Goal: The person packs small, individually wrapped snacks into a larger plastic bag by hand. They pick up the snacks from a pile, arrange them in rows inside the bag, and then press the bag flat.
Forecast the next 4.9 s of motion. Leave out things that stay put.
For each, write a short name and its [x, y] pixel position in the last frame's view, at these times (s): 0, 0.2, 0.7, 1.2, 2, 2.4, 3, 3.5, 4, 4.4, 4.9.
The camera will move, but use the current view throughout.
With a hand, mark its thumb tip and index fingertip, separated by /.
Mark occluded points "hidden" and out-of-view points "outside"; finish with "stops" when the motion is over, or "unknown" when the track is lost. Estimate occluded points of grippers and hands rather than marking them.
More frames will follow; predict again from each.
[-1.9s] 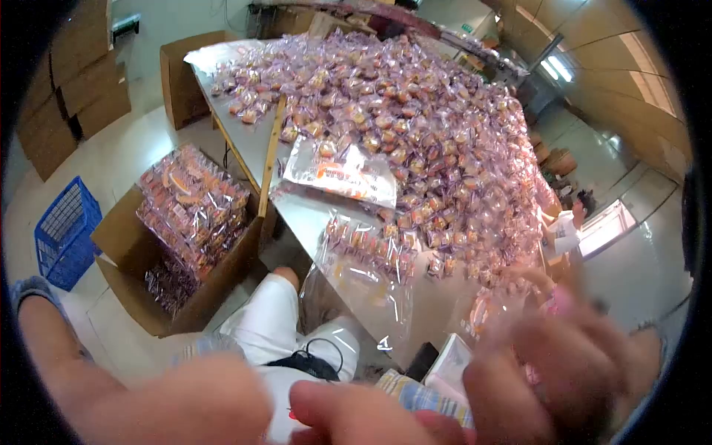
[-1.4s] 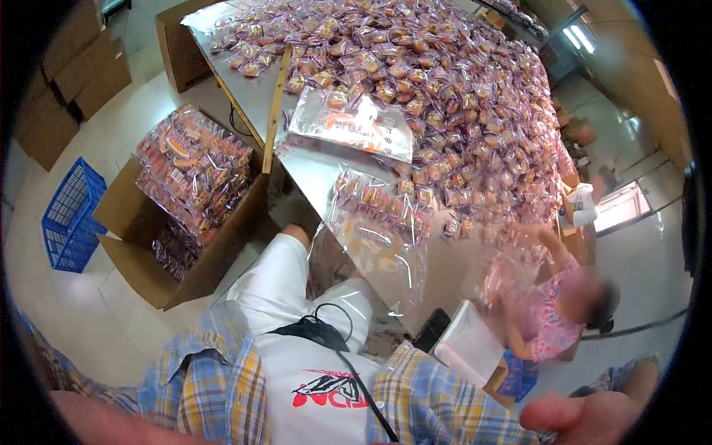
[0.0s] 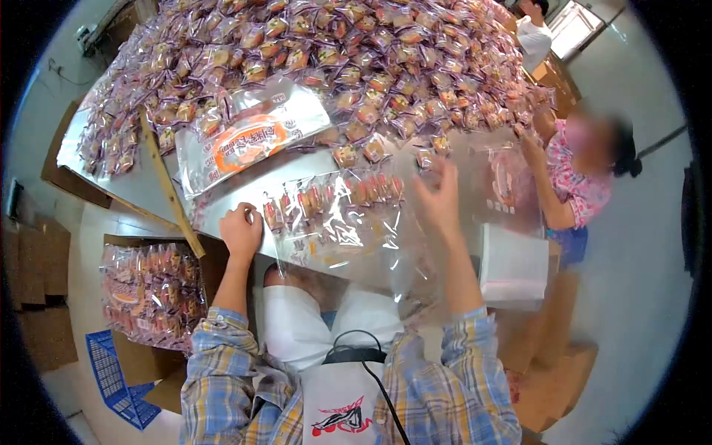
handful of purple-wrapped snacks: hidden hidden hidden hidden [337, 73] [345, 72] [363, 74] [413, 116] [447, 221] [426, 267] [415, 284]
left hand: [254, 213]/[252, 212] [252, 212]/[249, 212] [250, 213]/[249, 211] [250, 214]/[250, 211] [250, 213]/[249, 212] [249, 213]/[248, 212] [249, 213]/[249, 212] [250, 213]/[249, 212] [332, 291]/[326, 257] [337, 273]/[332, 237] [321, 285]/[324, 265]
right hand: [411, 180]/[430, 157] [347, 146]/[386, 111] [340, 136]/[372, 95] [343, 118]/[367, 81] [318, 83]/[365, 61] [332, 82]/[367, 58] [361, 78]/[386, 58] [413, 119]/[413, 115] [449, 234]/[442, 223] [422, 278]/[439, 245] [410, 299]/[422, 263]

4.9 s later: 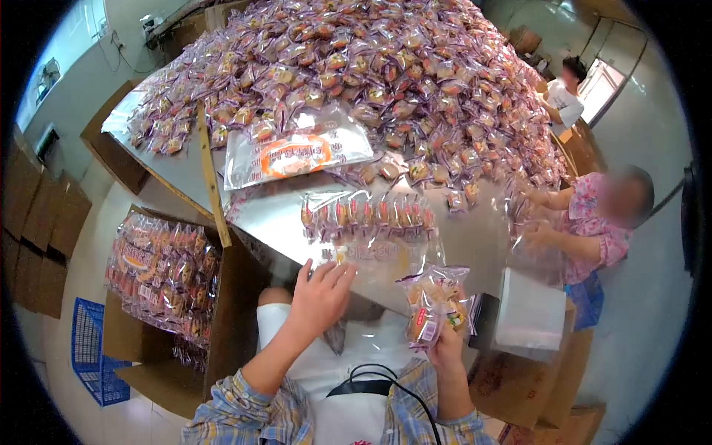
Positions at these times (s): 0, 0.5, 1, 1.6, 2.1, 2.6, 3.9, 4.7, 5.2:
large clear plastic bag with a row of snacks: [370, 254] [371, 257] [372, 257] [373, 257] [371, 259] [388, 256] [392, 266] stops
handful of purple-wrapped snacks: [437, 304] [389, 307] [408, 315] [396, 335] [385, 298] [405, 247] [394, 271] stops
left hand: [344, 291]/[353, 268] [342, 276]/[344, 258] [343, 306]/[360, 289] [334, 298]/[357, 280] [335, 298]/[367, 256] [372, 305]/[392, 267] [359, 331]/[364, 324] [360, 333]/[366, 329] [367, 338]/[352, 319]
right hand: [432, 316]/[446, 285] [388, 316]/[389, 293] [406, 326]/[418, 294] [393, 352]/[406, 305] [384, 308]/[395, 281] [416, 258]/[440, 226] [364, 287]/[372, 264] [354, 286]/[355, 269] [354, 303]/[355, 274]

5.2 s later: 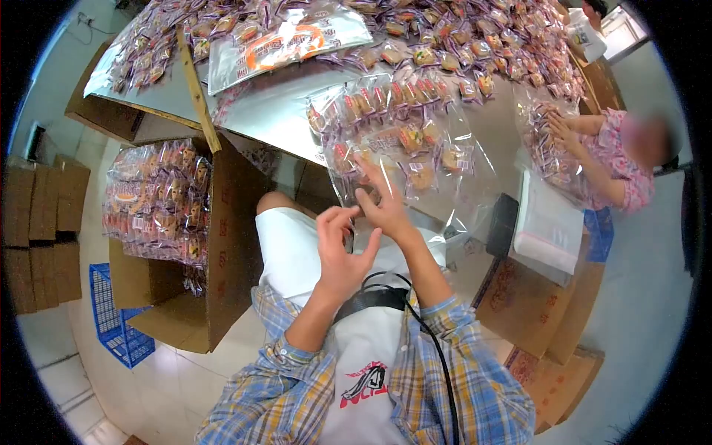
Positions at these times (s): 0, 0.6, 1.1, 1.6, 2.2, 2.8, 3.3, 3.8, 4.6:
large clear plastic bag with a row of snacks: [398, 154] [396, 150] [391, 152] [390, 152] [386, 148] [382, 146] [382, 150] [383, 147] [383, 143]
handful of purple-wrapped snacks: [400, 158] [402, 153] [391, 160] [390, 160] [389, 158] [385, 157] [383, 162] [380, 159] [379, 153]
left hand: [373, 233]/[354, 208] [358, 225]/[347, 204] [359, 245]/[365, 236] [386, 221]/[368, 196] [345, 180]/[330, 180] [350, 175]/[336, 167] [344, 186]/[341, 180] [327, 183]/[328, 171] [349, 171]/[311, 171]
right hand: [358, 193]/[356, 158] [377, 180]/[391, 156] [344, 182]/[346, 155] [349, 177]/[333, 154] [361, 175]/[346, 157] [400, 185]/[406, 158] [380, 180]/[380, 158] [362, 166]/[355, 150] [351, 171]/[354, 146]

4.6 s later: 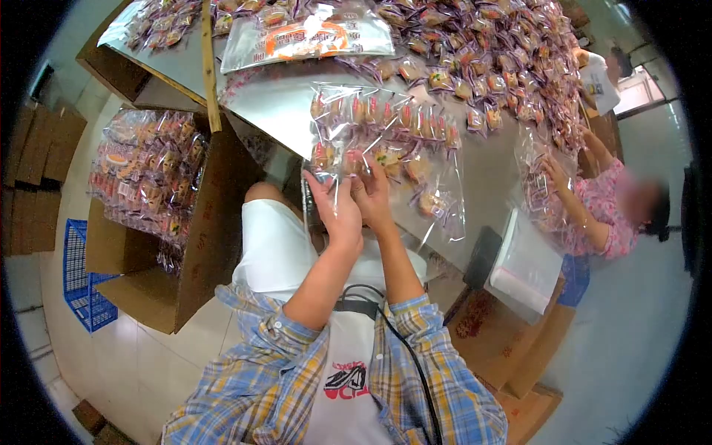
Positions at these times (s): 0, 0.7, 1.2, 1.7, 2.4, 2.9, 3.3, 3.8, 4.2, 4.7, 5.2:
left hand: [346, 180]/[307, 171] [348, 184]/[321, 155] [341, 174]/[331, 158] [345, 175]/[333, 157] [356, 183]/[341, 155] [356, 175]/[332, 152] [346, 161]/[336, 163] [348, 169]/[341, 157] [361, 167]/[360, 151] [360, 171]/[353, 155] [360, 165]/[351, 154]
right hand: [347, 179]/[355, 155] [352, 188]/[349, 165] [374, 173]/[392, 147] [361, 190]/[365, 162] [365, 173]/[379, 153] [361, 172]/[379, 149] [372, 174]/[379, 155] [352, 180]/[368, 151] [375, 176]/[378, 154] [404, 173]/[412, 153] [382, 180]/[406, 151]

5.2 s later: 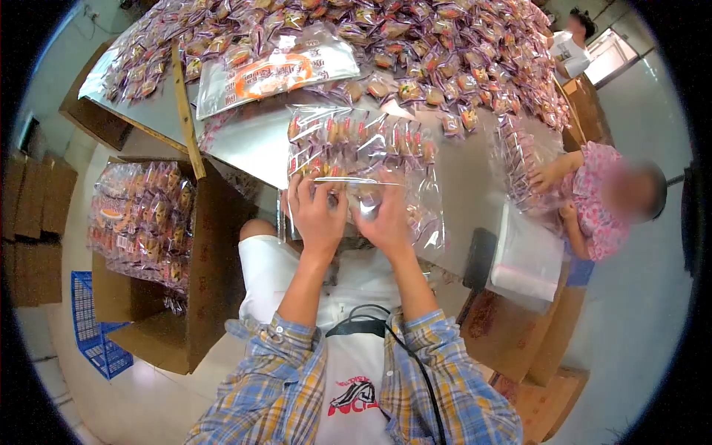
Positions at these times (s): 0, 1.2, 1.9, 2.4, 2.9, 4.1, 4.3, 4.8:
large clear plastic bag with a row of snacks: [363, 178] [382, 184] [375, 180] [371, 182] [370, 180] [368, 173] stops
handful of purple-wrapped snacks: [356, 187] [355, 185] [358, 184] [351, 181] [343, 180] [344, 172] stops
left hand: [340, 192]/[330, 184] [349, 193]/[345, 177] [354, 202]/[351, 182] [346, 198]/[346, 189] [354, 205]/[347, 195] [346, 192]/[335, 164] [346, 188]/[334, 162] [347, 198]/[343, 173]
right hand: [365, 203]/[382, 171] [347, 205]/[369, 173] [371, 215]/[383, 186] [388, 195]/[393, 185] [380, 198]/[386, 190] [370, 196]/[388, 177] [363, 198]/[382, 177] [369, 196]/[379, 172]

